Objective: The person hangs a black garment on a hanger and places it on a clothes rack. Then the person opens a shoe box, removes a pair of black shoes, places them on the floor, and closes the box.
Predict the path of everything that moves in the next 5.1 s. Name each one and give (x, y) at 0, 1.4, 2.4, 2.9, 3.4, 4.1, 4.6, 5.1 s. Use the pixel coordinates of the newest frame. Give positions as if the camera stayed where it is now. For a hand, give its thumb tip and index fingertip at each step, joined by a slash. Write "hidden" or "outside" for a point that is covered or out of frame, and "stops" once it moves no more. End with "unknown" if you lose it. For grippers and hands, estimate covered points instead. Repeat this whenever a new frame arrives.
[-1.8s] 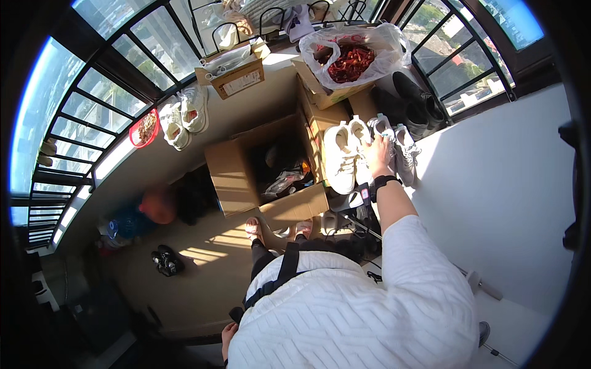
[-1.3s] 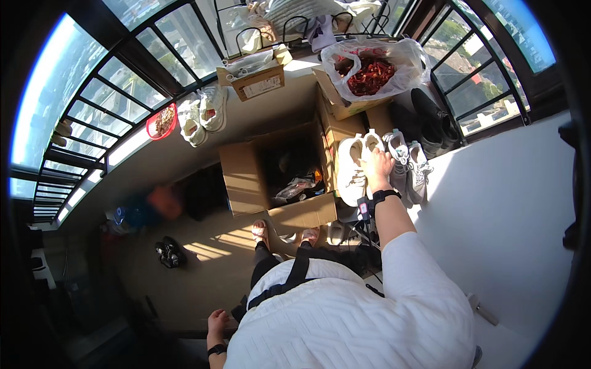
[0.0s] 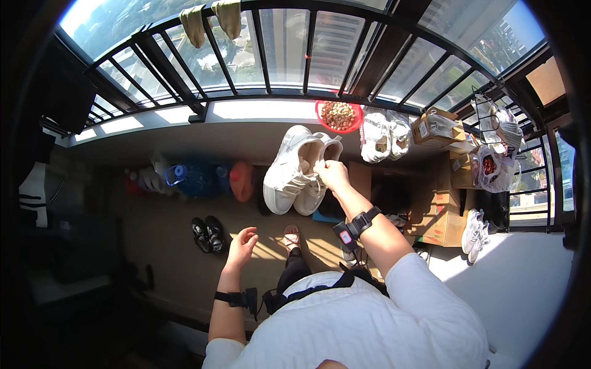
pair of white sneakers: (301, 172) (284, 127) (282, 132) (318, 204) (378, 251) (410, 310) (391, 326) (421, 304)
left hand: (258, 236)/(256, 229) (227, 294)/(225, 290) (227, 295)/(226, 291) (233, 278)/(232, 275) (248, 253)/(249, 250) (309, 231)/(308, 225) (355, 216)/(354, 212) (465, 179)/(460, 178)
right hand: (315, 166)/(319, 172) (279, 117)/(276, 114) (280, 139)/(276, 132) (320, 208)/(315, 211) (377, 254)/(373, 258) (407, 318)/(403, 314) (391, 333)/(388, 328) (421, 315)/(417, 312)

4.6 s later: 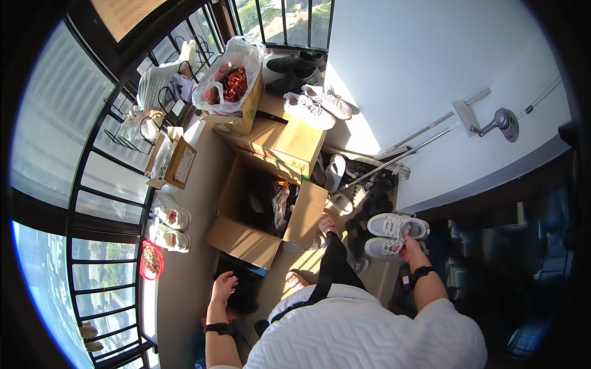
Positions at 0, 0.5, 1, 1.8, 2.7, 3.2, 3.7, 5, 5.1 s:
pair of white sneakers: (395, 236) (382, 192) (384, 168) (291, 143) stops
cardboard box with a plastic bag of dried red chilies: (233, 87) (233, 87) (230, 91) (225, 114) (234, 116) (249, 137) (232, 281) outside outside
left hand: (234, 277)/(233, 273) (221, 139)/(222, 143) (224, 136)/(227, 134) (219, 161)/(222, 159) (229, 154)/(232, 153) (255, 190)/(253, 187) (257, 324)/(256, 319) outside outside
right hand: (405, 236)/(397, 239) (398, 194)/(392, 198) (400, 170)/(396, 175) (297, 137)/(299, 140) (260, 89)/(261, 96) (285, 93)/(280, 94) (257, 223)/(253, 219) outside outside

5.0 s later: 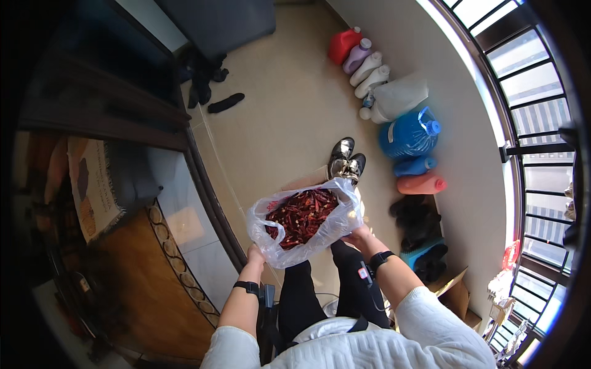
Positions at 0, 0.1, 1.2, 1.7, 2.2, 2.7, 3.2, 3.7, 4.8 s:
cardboard box with a plastic bag of dried red chilies: (303, 220) (294, 217) (279, 190) (279, 190) (279, 190) hidden hidden hidden hidden
left hand: (263, 241)/(269, 240) (254, 235)/(261, 235) (240, 276)/(239, 274) (246, 229)/(247, 224) (359, 267)/(360, 259) (408, 254)/(407, 249) (467, 267)/(466, 264) (454, 247)/(452, 244) (449, 279)/(447, 275)
right hand: (347, 219)/(343, 218) (334, 215)/(331, 217) (387, 267)/(387, 265) (336, 338)/(336, 334) (341, 365)/(340, 362) (358, 359)/(358, 356) (378, 362)/(376, 360) (392, 365)/(392, 364) (444, 364)/(442, 364)

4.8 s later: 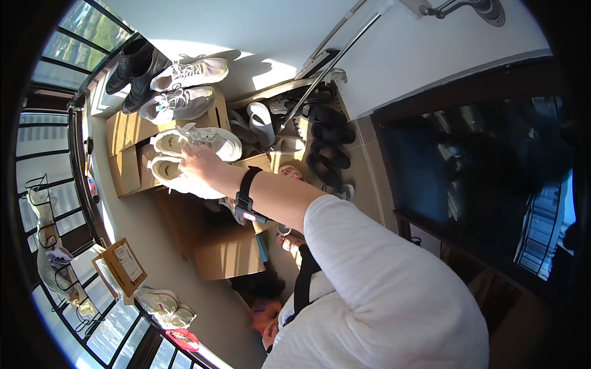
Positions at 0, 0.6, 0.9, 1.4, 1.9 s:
pair of white sneakers: (194, 159) (340, 163) (339, 131) (327, 110) (327, 110)
left hand: (278, 325)/(275, 321) (264, 324)/(262, 320) (280, 294)/(279, 290) (287, 282)/(286, 278) (320, 304)/(317, 300)
right hand: (188, 174)/(188, 167) (338, 167)/(337, 161) (343, 141)/(342, 136) (320, 144)/(317, 139) (177, 110)/(161, 108)

